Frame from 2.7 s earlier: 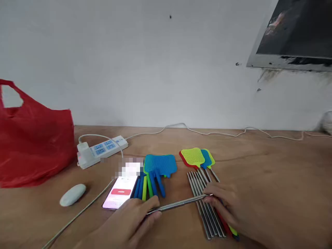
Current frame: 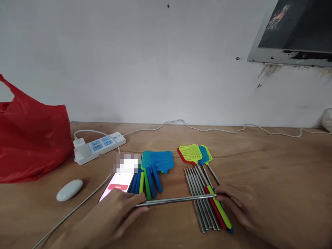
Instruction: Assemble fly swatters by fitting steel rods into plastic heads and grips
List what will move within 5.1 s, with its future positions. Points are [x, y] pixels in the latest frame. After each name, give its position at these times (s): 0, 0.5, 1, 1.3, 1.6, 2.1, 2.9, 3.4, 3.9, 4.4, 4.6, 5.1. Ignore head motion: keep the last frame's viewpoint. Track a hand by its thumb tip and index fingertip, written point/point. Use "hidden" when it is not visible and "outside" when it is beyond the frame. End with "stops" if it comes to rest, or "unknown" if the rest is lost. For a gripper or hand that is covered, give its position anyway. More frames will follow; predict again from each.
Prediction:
telescopic steel rod: [166, 201] [166, 204] [175, 190] [171, 188] [186, 192] [189, 203] [189, 200] stops
lime green swatter head: [190, 153] [190, 153] [190, 153] [190, 153] [190, 153] [190, 153] [190, 153] [190, 153] [189, 151] [170, 161] [164, 177] [162, 183]
lime green plastic grip: [219, 207] [219, 207] [219, 207] [219, 207] [219, 207] [219, 207] [219, 207] [219, 207] [227, 209] [246, 220] [245, 229] [236, 239]
telescopic steel rod: [203, 174] [203, 174] [203, 174] [203, 174] [203, 174] [203, 174] [203, 174] [203, 174] [204, 173] [201, 185] [202, 205] [202, 217]
left hand: [146, 207]/[141, 215] [167, 206]/[160, 215] [167, 202]/[157, 216] [175, 197]/[163, 212] [165, 197]/[158, 211] [158, 188]/[164, 182] [159, 188]/[164, 179] [158, 189]/[164, 181] [158, 189]/[165, 181] [154, 180]/[150, 157] [154, 177]/[156, 165] [156, 175]/[155, 183]
right hand: [218, 194]/[215, 201] [195, 201]/[191, 208] [196, 163]/[193, 171] [205, 158]/[201, 165] [193, 179]/[185, 177] [188, 195]/[181, 192] [190, 192]/[182, 185] [203, 173]/[206, 176] [206, 175]/[210, 180] [196, 178]/[190, 177] [193, 194]/[185, 197] [186, 201]/[185, 218]

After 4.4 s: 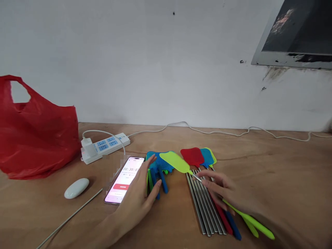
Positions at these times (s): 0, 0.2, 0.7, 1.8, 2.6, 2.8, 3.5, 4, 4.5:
lime green swatter head: [175, 162] [169, 177] [167, 183] [170, 185] [171, 188] [178, 169] [162, 158] [164, 155] [163, 161]
telescopic steel rod: [207, 185] [209, 204] [210, 216] [212, 219] [214, 190] [217, 186] [223, 183] [223, 183] [221, 184]
left hand: [158, 180]/[155, 157] [159, 177]/[161, 165] [162, 175]/[160, 183] [162, 174]/[160, 177] [164, 175]/[165, 168] [162, 174]/[168, 169] [158, 170]/[159, 160] [155, 172]/[160, 154] [160, 170]/[161, 160]
right hand: [201, 179]/[194, 178] [198, 195]/[190, 199] [191, 201]/[191, 219] [190, 203]/[198, 221] [200, 188]/[186, 189] [202, 179]/[191, 175] [208, 171]/[198, 172] [206, 174]/[200, 178] [204, 177]/[201, 183]

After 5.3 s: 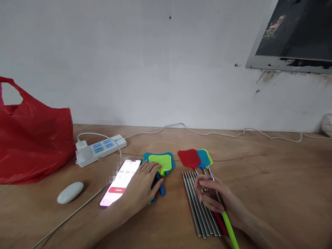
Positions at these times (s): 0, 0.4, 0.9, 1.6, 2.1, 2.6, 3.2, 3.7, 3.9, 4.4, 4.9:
lime green plastic grip: [230, 230] [232, 230] [233, 231] [234, 231] [198, 215] [169, 198] [164, 190] [158, 186] [160, 184] [158, 185] [158, 188]
telescopic steel rod: [215, 187] [216, 187] [216, 187] [217, 188] [213, 186] [195, 185] [209, 179] [206, 182] [206, 183] [205, 183] [204, 185]
left hand: [161, 178]/[163, 167] [162, 177]/[162, 166] [163, 179]/[163, 168] [173, 187]/[173, 173] [168, 187]/[172, 184] [174, 200]/[167, 211] [165, 194]/[168, 190] [162, 183]/[162, 171] [162, 183]/[163, 169] [161, 179]/[158, 169] [159, 179]/[157, 170]
right hand: [199, 181]/[196, 188] [199, 182]/[196, 189] [199, 183]/[197, 189] [200, 181]/[197, 188] [211, 165]/[208, 185] [198, 180]/[191, 186] [214, 165]/[210, 176] [210, 166]/[207, 177] [209, 166]/[207, 178] [208, 167]/[206, 178] [206, 168]/[205, 179]

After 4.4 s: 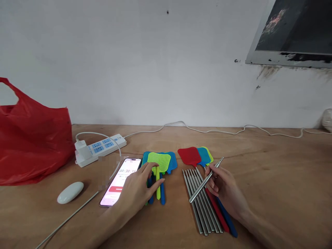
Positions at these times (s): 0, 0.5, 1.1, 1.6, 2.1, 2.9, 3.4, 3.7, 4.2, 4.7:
telescopic steel rod: [205, 181] [204, 182] [194, 183] [190, 189] [180, 186] [172, 202] [171, 203] [172, 202] [168, 202] [168, 193]
left hand: [161, 177]/[158, 167] [159, 177]/[157, 168] [165, 184]/[166, 186] [177, 206]/[169, 213] [165, 191]/[164, 195] [166, 204]/[162, 212] [168, 203]/[164, 211] [172, 203]/[169, 211] [163, 203]/[163, 209] [150, 195]/[149, 199]
right hand: [209, 164]/[207, 175] [207, 165]/[205, 176] [203, 170]/[195, 182] [195, 183]/[191, 184] [192, 187]/[194, 194] [187, 202]/[191, 212] [188, 201]/[190, 213] [182, 202]/[188, 214] [199, 197]/[200, 204] [211, 191]/[205, 194]

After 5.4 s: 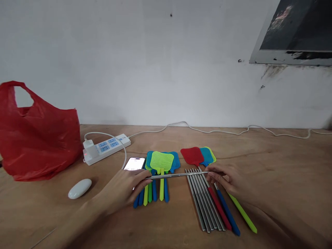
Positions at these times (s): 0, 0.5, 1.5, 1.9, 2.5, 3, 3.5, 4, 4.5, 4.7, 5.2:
telescopic steel rod: [166, 176] [165, 180] [172, 184] [185, 202] [190, 200] [189, 200] [189, 200] [189, 200] [189, 200] [175, 204] [192, 200]
red swatter head: [192, 156] [192, 156] [192, 156] [192, 156] [192, 156] [192, 156] [192, 156] [194, 154] [179, 147] stops
steel rod with red grip: [215, 199] [215, 199] [215, 199] [215, 199] [215, 199] [215, 199] [211, 197] [215, 194] [216, 185] stops
left hand: [150, 179]/[151, 180] [148, 182]/[148, 187] [170, 188]/[168, 191] [169, 185]/[167, 193] [161, 186]/[159, 194] [160, 185]/[159, 194] [160, 189]/[161, 196] [160, 188]/[161, 194] [160, 187]/[161, 194] [166, 202]/[169, 205] [164, 193]/[171, 191]
right hand: [208, 172]/[207, 179] [207, 177]/[208, 183] [203, 163]/[197, 169] [198, 173]/[195, 179] [189, 199]/[185, 193] [200, 174]/[199, 176] [208, 182]/[212, 186] [208, 179]/[213, 184] [204, 174]/[202, 171] [203, 173]/[201, 170] [199, 170]/[197, 170]

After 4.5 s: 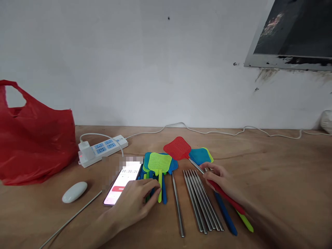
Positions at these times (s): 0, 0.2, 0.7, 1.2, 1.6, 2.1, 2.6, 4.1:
telescopic steel rod: [177, 203] [173, 205] [191, 199] stops
red swatter head: [177, 148] [177, 148] [175, 149] [167, 170] [166, 175] [170, 181] [169, 180] [170, 184]
steel rod with red grip: [214, 185] [213, 185] [214, 187] [223, 208] [222, 214] [224, 218] [225, 221] [224, 206]
left hand: [158, 189]/[159, 195] [164, 204]/[167, 207] [163, 195]/[169, 192] [155, 175]/[157, 170] [158, 172]/[159, 173] [163, 181]/[163, 181] [160, 177]/[162, 178] [161, 178]/[163, 171]
right hand: [202, 174]/[200, 171] [201, 173]/[199, 171] [197, 171]/[195, 171] [195, 187]/[200, 206] [191, 192]/[188, 207] [190, 194]/[200, 211] [188, 197]/[205, 207] [196, 182]/[186, 187]

